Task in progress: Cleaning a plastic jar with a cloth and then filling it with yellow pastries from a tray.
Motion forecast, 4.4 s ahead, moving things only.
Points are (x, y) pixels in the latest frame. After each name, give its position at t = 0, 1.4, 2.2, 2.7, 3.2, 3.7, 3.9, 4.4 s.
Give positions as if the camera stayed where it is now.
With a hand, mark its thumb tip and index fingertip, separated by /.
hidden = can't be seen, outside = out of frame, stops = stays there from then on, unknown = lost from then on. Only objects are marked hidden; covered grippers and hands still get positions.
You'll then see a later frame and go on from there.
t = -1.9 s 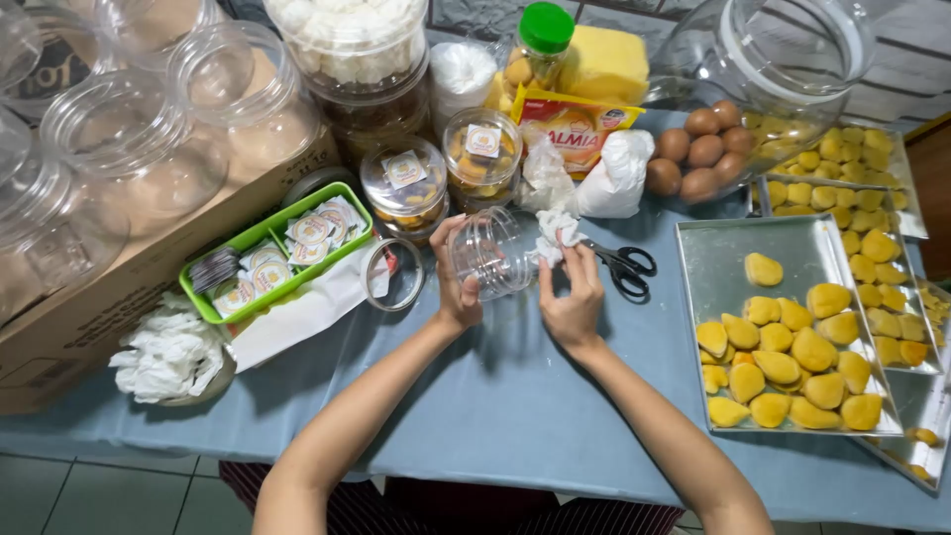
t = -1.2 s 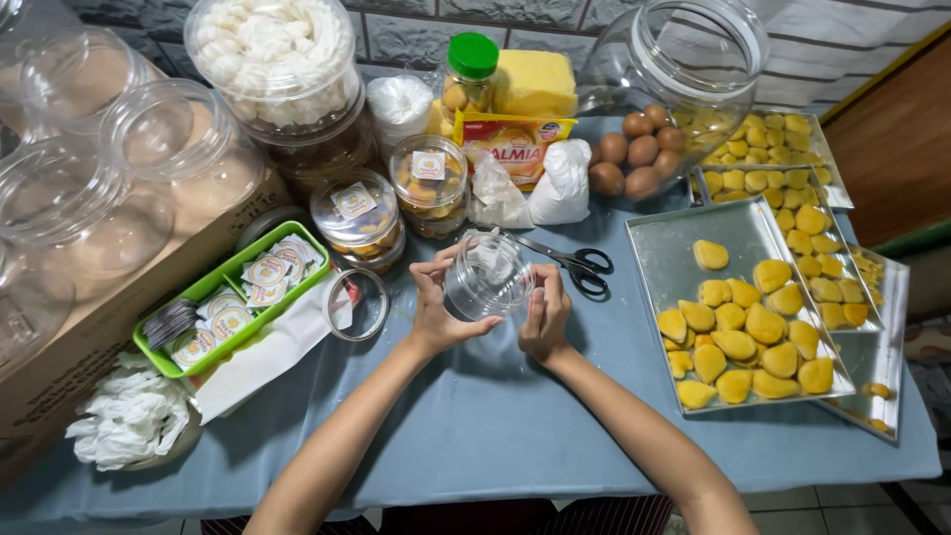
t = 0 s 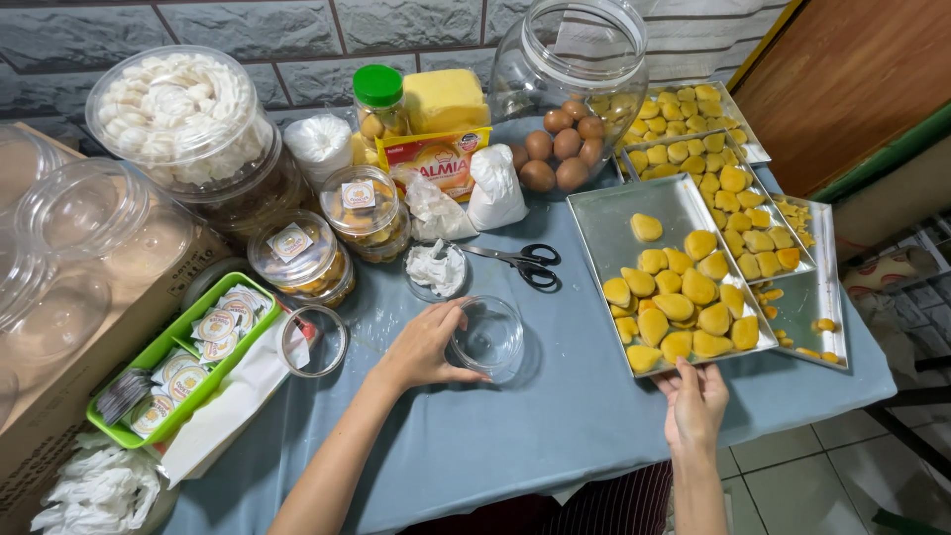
half-filled metal tray of pastries: (669, 273) (608, 294) stops
full metal tray of pastries: (721, 205) (721, 205) (718, 212) (738, 198) (729, 206) (705, 223) stops
yellow pastry: hidden hidden hidden hidden hidden hidden (621, 327) (588, 303)
yellow pastry: (645, 227) (586, 248) stops
left hand: (486, 383)/(459, 333) (485, 384)/(452, 332) (491, 378)/(455, 335) (489, 381)/(467, 313) (489, 379)/(467, 314) (488, 377)/(454, 336) (486, 375)/(455, 334) (492, 373)/(474, 298)
right hand: (681, 359)/(684, 353) (652, 379)/(655, 383) (747, 282)/(790, 290) (773, 246)/(776, 246) (762, 271)/(764, 263) (723, 296)/(728, 302) (702, 314)/(715, 306) (585, 319)/(589, 293)

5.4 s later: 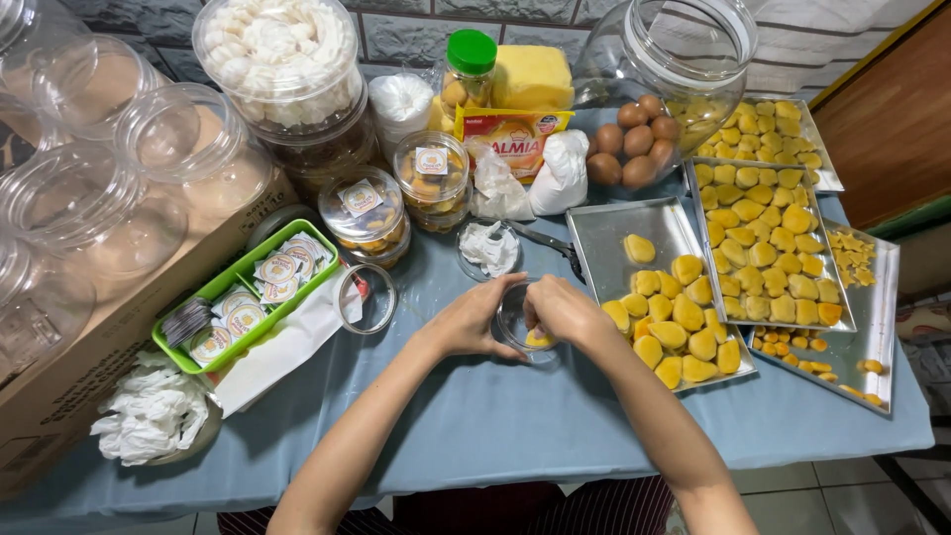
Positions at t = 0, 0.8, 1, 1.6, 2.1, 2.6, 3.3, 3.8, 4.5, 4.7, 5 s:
small clear plastic jar: (528, 318) (530, 318) (532, 318) (531, 315) (531, 317) (526, 319) (529, 319) (533, 319) (539, 300) (545, 289) (549, 289)
yellow pastry: (539, 339) (539, 336) (538, 333) (538, 333) (538, 333) (538, 333) (538, 333) (546, 327) (548, 290) (539, 276) (541, 275)
yellow pastry: (639, 248) (639, 248) (636, 249) (627, 252) (591, 245) (515, 325) (514, 329) (523, 335) (545, 316) (555, 297) (559, 295)
left hand: (522, 363)/(526, 273) (522, 362)/(524, 274) (523, 362)/(523, 274) (523, 360)/(521, 273) (523, 361)/(522, 274) (523, 361)/(523, 273) (522, 362)/(523, 273) (528, 359)/(519, 281) (532, 325)/(511, 306) (519, 321)/(534, 320) (524, 317)/(534, 306)
right hand: (538, 338)/(532, 329) (540, 333)/(540, 330) (606, 254)/(604, 239) (623, 273)/(639, 250) (591, 255)/(590, 239) (517, 330)/(525, 321) (552, 293)/(535, 294) (647, 291)/(645, 267) (608, 319)/(598, 291) (610, 321)/(598, 283) (613, 322)/(598, 283)

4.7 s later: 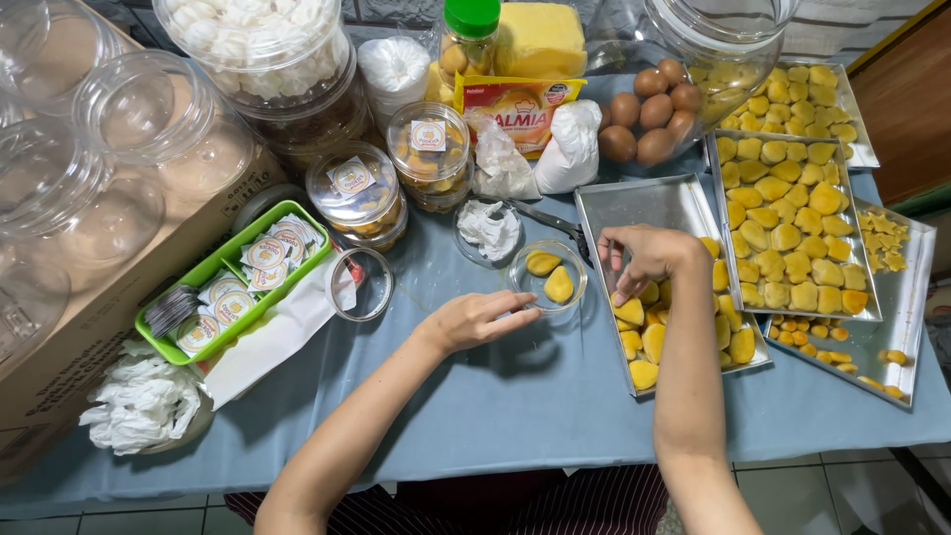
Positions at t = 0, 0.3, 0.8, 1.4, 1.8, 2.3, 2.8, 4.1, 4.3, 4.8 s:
small clear plastic jar: (548, 276) (553, 276) (541, 279) (534, 276) (532, 280) stops
yellow pastry: (542, 263) (544, 262) (517, 267) (515, 267) (515, 267) (515, 267) (515, 267) hidden hidden hidden
yellow pastry: (559, 285) (563, 282) (544, 266) (542, 267) (540, 268) (538, 269) (538, 269) hidden hidden hidden
yellow pastry: (629, 309) (625, 305) (625, 279) (535, 294) (528, 301) (526, 299) hidden hidden hidden hidden
squarish yellow pastry: hidden hidden hidden hidden hidden hidden (701, 252) (645, 260) stops
left hand: (520, 311)/(536, 309) (526, 305)/(537, 294) (535, 308)/(541, 305) (506, 298)/(507, 291) (507, 294)/(504, 293) (531, 318)/(518, 293) (545, 321)/(542, 307) (535, 307)/(523, 309) (536, 307)/(523, 308) (536, 316)/(521, 308)
right hand: (617, 308)/(606, 268) (621, 309)/(606, 267) (628, 284)/(613, 253) (535, 295)/(531, 282) (520, 295)/(515, 282) (555, 268)/(557, 258) (693, 238)/(694, 226) (551, 296)/(548, 281) (547, 304)/(542, 295) (542, 303)/(550, 303)

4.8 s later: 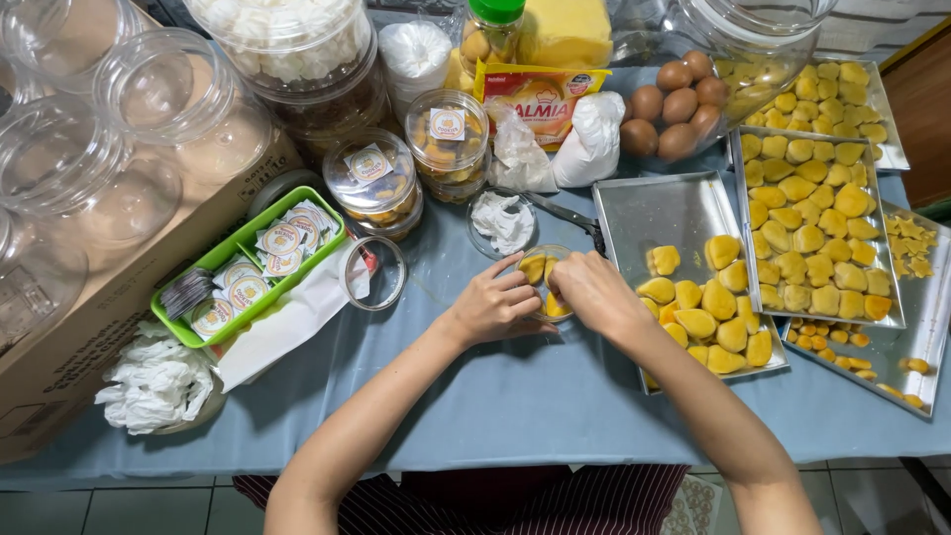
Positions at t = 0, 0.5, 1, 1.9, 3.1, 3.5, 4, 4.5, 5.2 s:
small clear plastic jar: (545, 284) (550, 283) (549, 284) (547, 284) (547, 287) (559, 292) (580, 287) (579, 291) (572, 293)
yellow pastry: (556, 303) (557, 304) (555, 305) (550, 291) (553, 306) (569, 307) (578, 307) (576, 316) (576, 316)
yellow pastry: hidden hidden (657, 290) (657, 290) (657, 290) (656, 289) (655, 288) (599, 290) (572, 296)
left hand: (550, 314)/(535, 306) (556, 318)/(532, 287) (556, 320)/(532, 288) (559, 321)/(534, 286) (570, 327)/(543, 270) (557, 336)/(548, 289) (544, 338)/(565, 329) (550, 312)/(548, 297) (543, 321)/(543, 314)
right hand: (556, 301)/(564, 301) (556, 300)/(558, 293) (557, 301)/(554, 291) (551, 307)/(547, 290) (558, 285)/(548, 279) (625, 250)/(620, 245) (659, 303)/(659, 278) (599, 295)/(594, 276) (569, 313)/(560, 314)

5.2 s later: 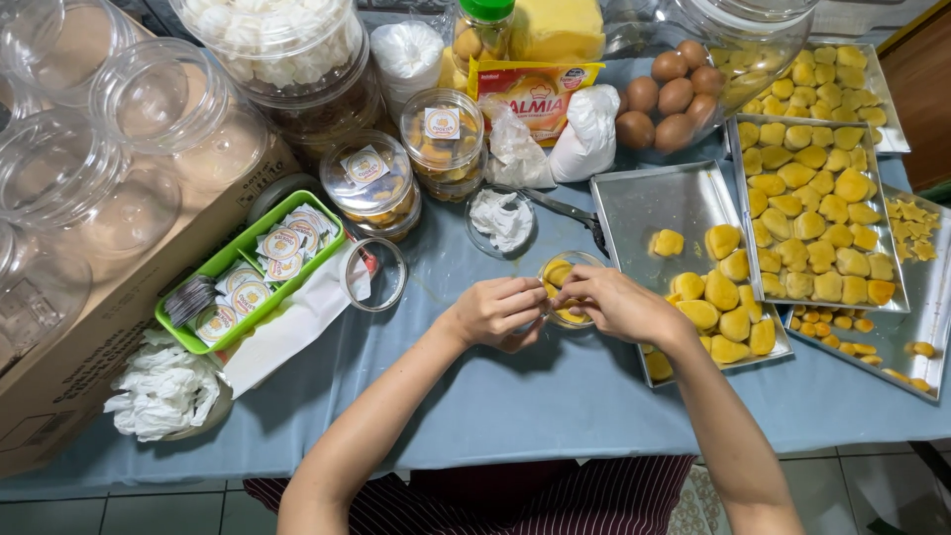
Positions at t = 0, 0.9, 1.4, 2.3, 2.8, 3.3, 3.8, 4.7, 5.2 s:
yellow pastry: hidden hidden (644, 303) (564, 300) (565, 303) (579, 312) (574, 314) (574, 297) hidden
yellow pastry: hidden hidden hidden hidden hidden hidden (669, 331) (673, 309) (568, 302)
left hand: (544, 317)/(544, 311) (553, 326)/(556, 297) (557, 313)/(550, 298) (541, 317)/(547, 290) (541, 317)/(546, 290) (542, 318)/(546, 290) (553, 317)/(537, 297) (535, 338)/(525, 314) (546, 382)/(566, 328)
right hand: (570, 308)/(562, 310) (588, 293)/(577, 281) (636, 327)/(639, 290) (554, 303)/(551, 299) (561, 304)/(553, 294) (579, 317)/(571, 293) (642, 280)/(644, 270) (666, 319)/(670, 302) (559, 304)/(560, 286)

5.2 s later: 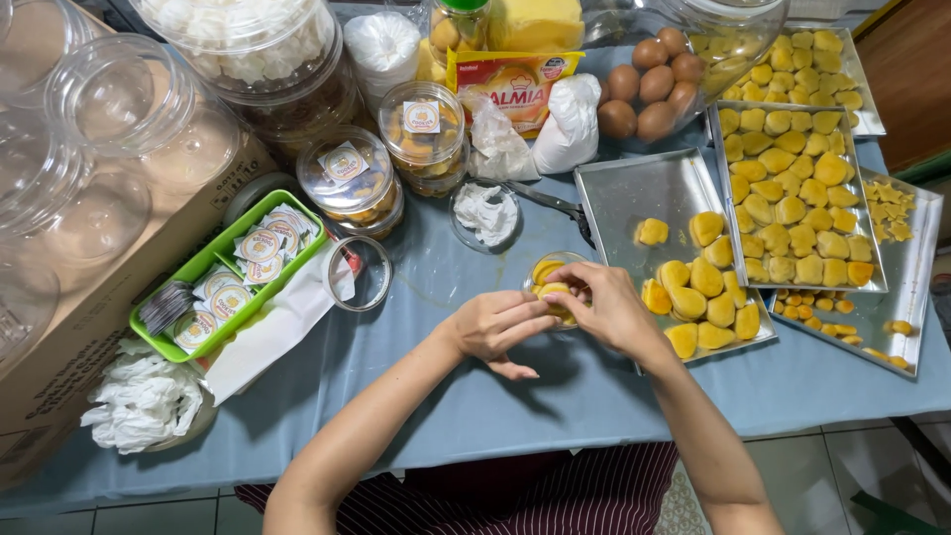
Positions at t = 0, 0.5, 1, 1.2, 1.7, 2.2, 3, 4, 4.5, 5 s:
small clear plastic jar: (560, 288) (558, 291) (558, 291) (558, 291) (558, 291) (557, 296) (551, 313) (557, 299) stops
yellow pastry: (556, 294) (549, 294) (547, 298) (551, 297) (550, 293) (550, 303) (563, 324) (565, 310) stops
small yellow pastry: hidden hidden hidden hidden hidden hidden hidden (633, 323) (633, 325) (641, 306)
left hand: (536, 375)/(555, 320) (529, 348)/(535, 308) (533, 345)/(533, 310) (548, 343)/(533, 307) (553, 315)/(533, 314) (572, 346)/(560, 340) (574, 375)/(551, 345) (556, 362)/(546, 321) (554, 347)/(546, 294) (556, 353)/(551, 258)
right hand: (548, 296)/(548, 278) (554, 294)/(544, 282) (553, 307)/(539, 288) (552, 312)/(549, 294) (547, 309)/(546, 286) (557, 297)/(549, 289) (583, 261)/(576, 255) (650, 314)/(648, 281) (634, 336)/(631, 316) (641, 321)/(645, 305)

